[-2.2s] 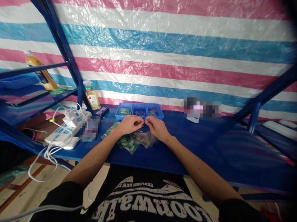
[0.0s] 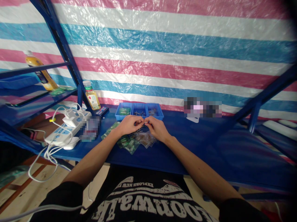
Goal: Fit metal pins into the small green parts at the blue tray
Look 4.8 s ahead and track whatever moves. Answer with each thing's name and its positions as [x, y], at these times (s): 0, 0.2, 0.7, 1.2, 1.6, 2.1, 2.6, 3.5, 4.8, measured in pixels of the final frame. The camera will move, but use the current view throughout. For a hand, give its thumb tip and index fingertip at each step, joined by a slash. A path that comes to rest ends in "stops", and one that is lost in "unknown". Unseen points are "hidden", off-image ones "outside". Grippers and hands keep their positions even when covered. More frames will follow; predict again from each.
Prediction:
thin metal pin: [144, 122] [144, 122] [145, 121] [138, 110] hidden hidden hidden hidden hidden
left hand: [143, 124]/[143, 125] [143, 124]/[143, 125] [142, 122]/[143, 123] [136, 113]/[136, 112] [139, 116]/[141, 114] [143, 123]/[145, 121] [143, 123]/[146, 121] [144, 124]/[146, 122] [143, 123]/[143, 124]
right hand: [146, 124]/[144, 124] [147, 123]/[145, 124] [149, 120]/[148, 122] [149, 120]/[148, 117] [147, 127]/[148, 127] [148, 126]/[148, 127] [147, 126]/[147, 126] [149, 123]/[148, 124] [146, 124]/[145, 124]

